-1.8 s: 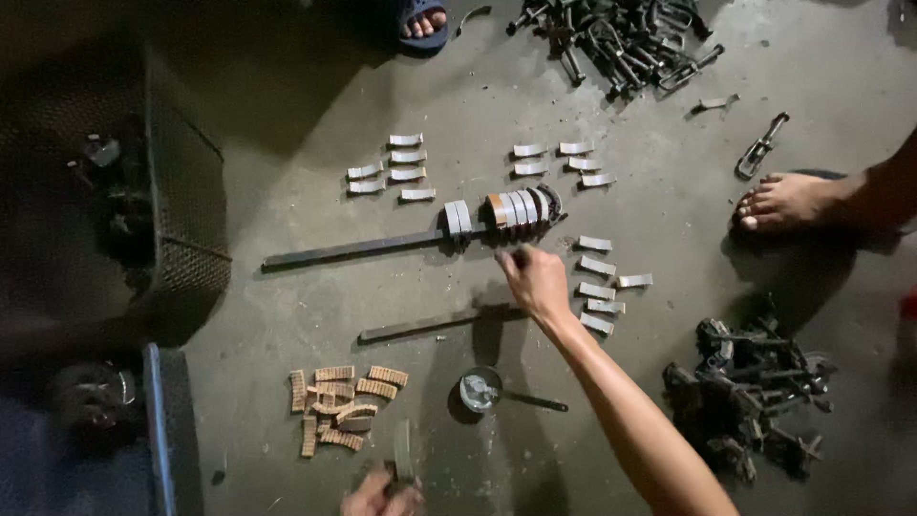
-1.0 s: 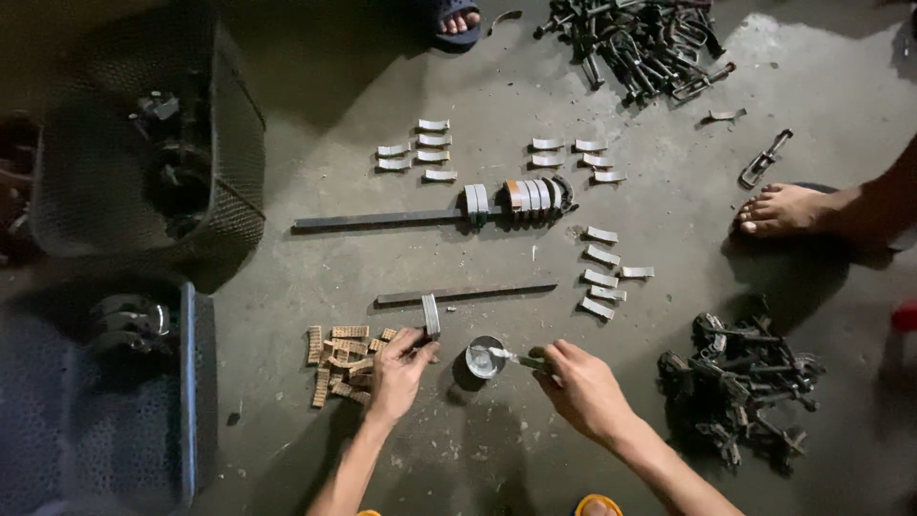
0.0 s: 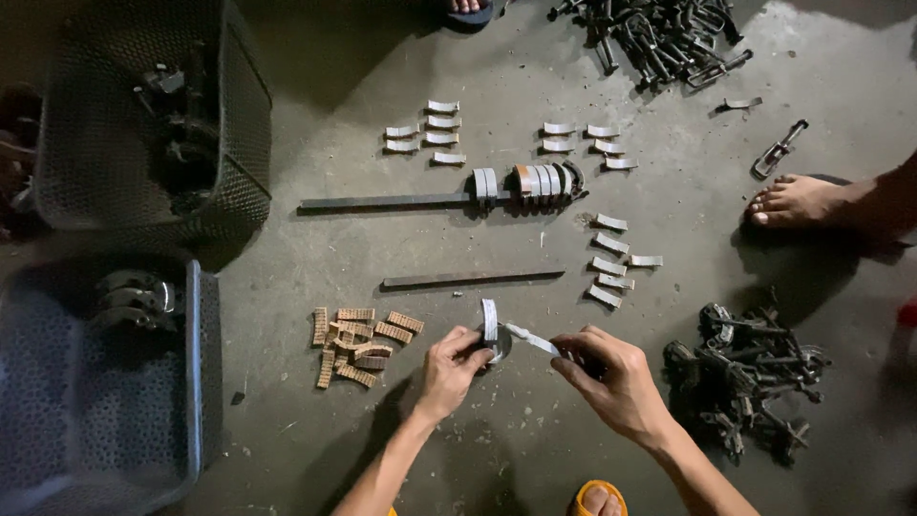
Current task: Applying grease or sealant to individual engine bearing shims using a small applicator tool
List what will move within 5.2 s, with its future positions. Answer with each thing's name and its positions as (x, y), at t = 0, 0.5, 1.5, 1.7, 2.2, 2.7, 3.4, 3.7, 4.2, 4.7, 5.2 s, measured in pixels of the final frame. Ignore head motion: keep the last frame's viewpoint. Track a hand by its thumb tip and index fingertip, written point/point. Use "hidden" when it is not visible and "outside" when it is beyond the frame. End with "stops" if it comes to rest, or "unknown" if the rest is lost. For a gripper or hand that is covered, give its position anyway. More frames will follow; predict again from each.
dark-handled metal applicator knife: (550, 348) (545, 350) (539, 345) (537, 351) (532, 356) (528, 358) (526, 353) (521, 361) (523, 350) (528, 344) (542, 364)
curved metal shoe: (490, 322) (481, 324) (473, 324) (477, 324) (478, 328) (479, 328) (484, 331) (487, 332) (494, 344) (499, 363) (438, 251)
left hand: (492, 353)/(497, 340) (485, 354)/(483, 336) (479, 355)/(479, 342) (483, 357)/(481, 343) (481, 361)/(484, 348) (486, 364)/(485, 353) (489, 371)/(492, 360) (492, 371)/(497, 360) (489, 387)/(491, 368) (484, 403)/(495, 379) (442, 276)/(443, 271)
right hand: (557, 365)/(550, 347) (553, 364)/(549, 348) (546, 359)/(541, 350) (545, 366)/(540, 354) (546, 372)/(539, 359) (541, 371)/(533, 361) (534, 364)/(533, 368) (537, 372)/(539, 375) (536, 360)/(537, 366) (540, 351)/(545, 374) (548, 382)/(542, 377)

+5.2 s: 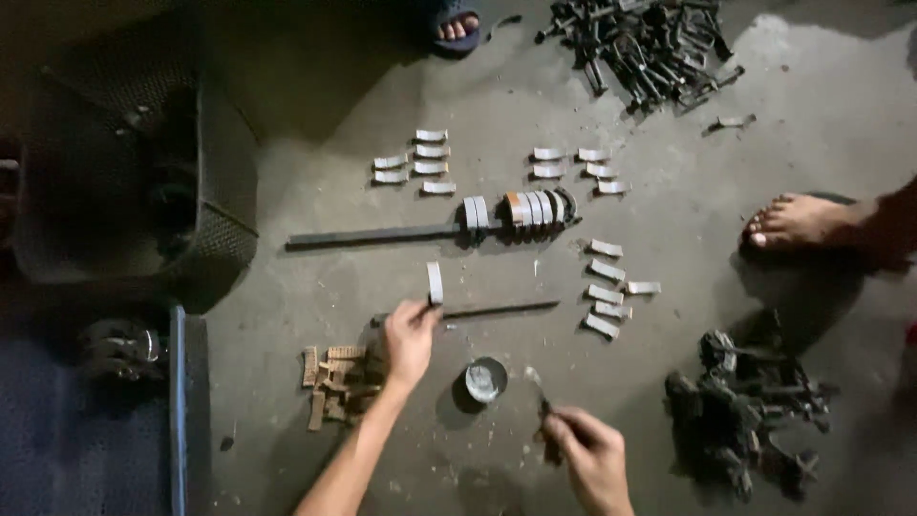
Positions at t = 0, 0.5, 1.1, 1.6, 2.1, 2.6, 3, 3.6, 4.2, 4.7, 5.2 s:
dark-handled metal applicator knife: (545, 406) (533, 413) (523, 380) (515, 384) (528, 368) (506, 405) (517, 418) (517, 402) (538, 388) (548, 367) (526, 403)
curved metal shoe: (434, 285) (455, 210) (463, 213) stops
curved metal shoe: hidden hidden (58, 384) (74, 380) (410, 406) (479, 387) (469, 387) (487, 407) (491, 418) (448, 320) (450, 216)
left hand: (439, 310)/(440, 305) (457, 238)/(449, 227) (102, 374)/(77, 381) (80, 398)/(76, 400) (411, 405)/(417, 370) (490, 439)/(487, 416) (481, 434)/(479, 408) (486, 453)/(481, 433) (480, 453)/(488, 441) (446, 360)/(451, 344) (450, 245)/(446, 238)
right hand: (551, 426)/(545, 419) (540, 433)/(536, 434) (530, 397)/(535, 393) (519, 402)/(522, 394) (540, 386)/(533, 393) (520, 415)/(516, 425) (539, 435)/(540, 433) (532, 414)/(534, 416) (552, 396)/(541, 406) (556, 392)/(550, 368) (537, 422)/(533, 412)

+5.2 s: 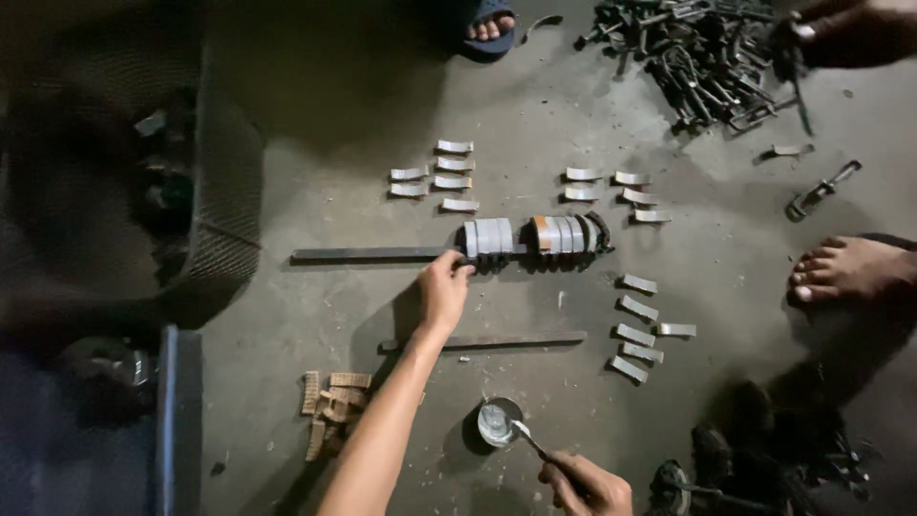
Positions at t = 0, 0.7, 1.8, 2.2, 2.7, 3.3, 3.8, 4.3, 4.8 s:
dark-handled metal applicator knife: (540, 451) (538, 422) (554, 476) (562, 469) (553, 491) (567, 466) (570, 464) (539, 469) (528, 441)
curved metal shoe: hidden (72, 396) (522, 466) (512, 467) (517, 479) (530, 505) (442, 302) (450, 250) (473, 251)
left hand: (468, 270)/(465, 262) (123, 374)/(98, 385) outside/(523, 495) (519, 509)/(519, 488) outside/(519, 501) outside/(518, 506) (439, 331)/(443, 317) (439, 292)/(442, 273) (132, 380)/(104, 389)
right hand: (551, 474)/(547, 462) (547, 438)/(549, 430) (573, 496)/(561, 503) (580, 497)/(575, 486) (572, 512)/(572, 504) (580, 482)/(576, 488) (584, 481)/(571, 481) (554, 482)/(544, 487) (531, 464)/(539, 455)

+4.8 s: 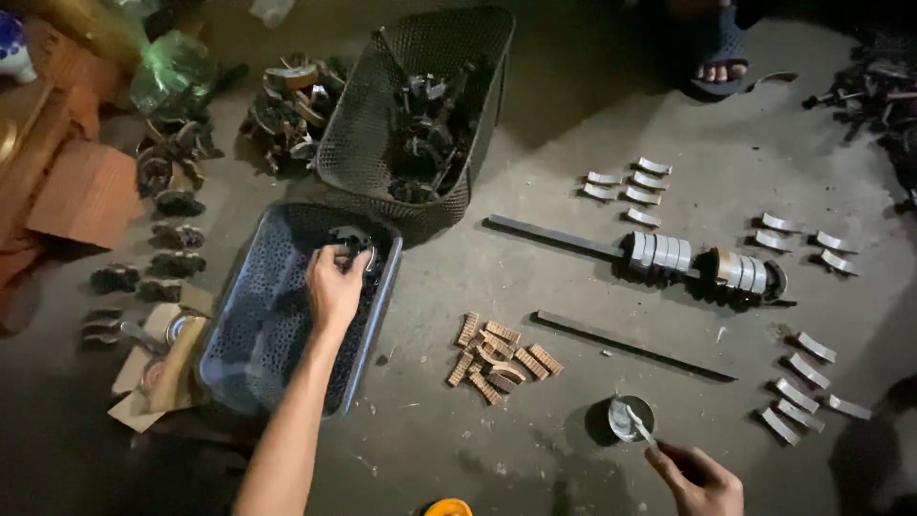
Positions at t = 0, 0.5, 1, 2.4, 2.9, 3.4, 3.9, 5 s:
dark-handled metal applicator knife: (649, 439) (696, 448) (765, 450) (706, 462) (710, 452) (702, 451) (703, 404) (675, 438)
curved metal shoe: (348, 258) (402, 261) (650, 419) (682, 423) (674, 435) (673, 457) (655, 413) (629, 248)
left hand: (365, 258)/(347, 257) (390, 294)/(400, 281) (640, 440)/(646, 435) (656, 467)/(661, 453) (640, 473)/(657, 460) (627, 484)/(648, 475) (639, 458)/(644, 450) (380, 282)/(377, 277)
right hand: (649, 458)/(656, 457) (696, 462)/(702, 454) (776, 474)/(768, 458) (718, 479)/(717, 484) (713, 467)/(704, 471) (714, 464)/(707, 481) (706, 435)/(712, 408) (676, 451)/(682, 445)

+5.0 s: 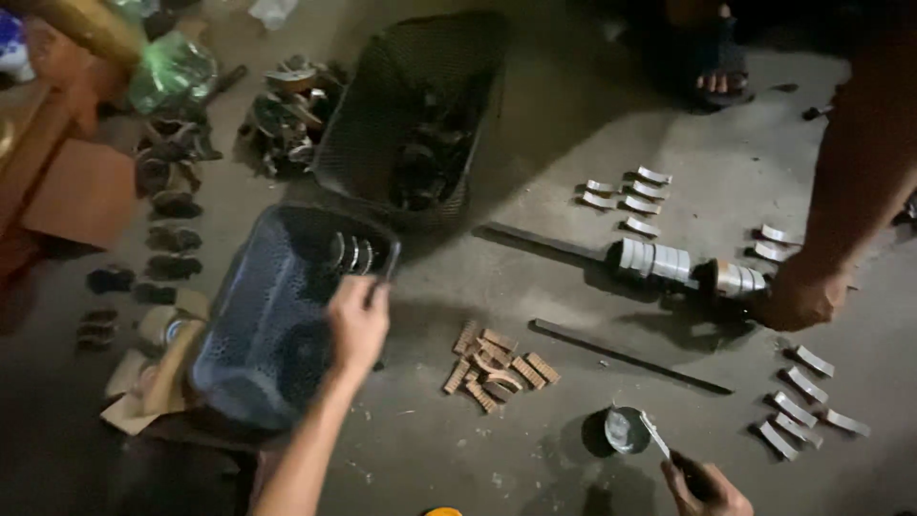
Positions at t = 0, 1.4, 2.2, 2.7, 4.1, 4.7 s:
dark-handled metal applicator knife: (669, 454) (693, 482) (693, 492) (696, 482) (669, 481) (672, 462)
curved metal shoe: (372, 291) (617, 426) (624, 430) (633, 451) (598, 266) (603, 262)
left hand: (383, 290)/(381, 285) (646, 496)/(651, 480) (653, 499)/(649, 479) (650, 508)/(656, 495) (609, 286)/(605, 276) (618, 468)/(625, 403)
right hand: (670, 467)/(676, 462) (707, 499)/(690, 505) (712, 513)/(709, 514) (710, 501)/(708, 512) (685, 503)/(671, 511) (691, 482)/(695, 481)

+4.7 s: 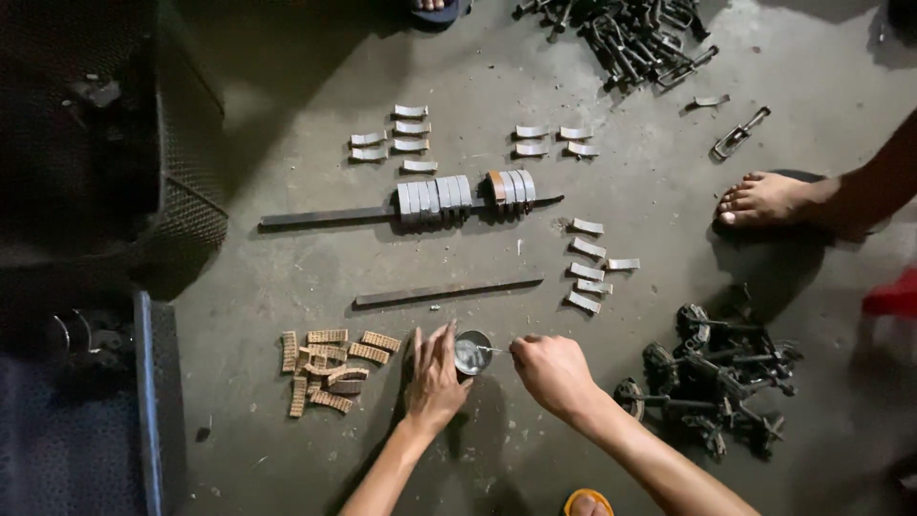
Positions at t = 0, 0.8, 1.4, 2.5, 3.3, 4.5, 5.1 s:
dark-handled metal applicator knife: (502, 351) (500, 362) (503, 371) (490, 344) (484, 353) (478, 307) (487, 341)
tan ribbed lining pad: (288, 351) (288, 351) (280, 354) (435, 328) (448, 339) (454, 352) (437, 335)
left hand: (474, 378)/(452, 321) (465, 378)/(444, 323) (276, 346)/(272, 336) (434, 361)/(422, 347) (447, 374)/(431, 373) (449, 377)/(442, 357) (439, 371)/(425, 359)
right hand: (520, 359)/(523, 357) (510, 373)/(512, 370) (510, 382)/(513, 361) (504, 354)/(495, 370) (490, 366)/(487, 362) (483, 334)/(475, 325) (494, 355)/(488, 351)

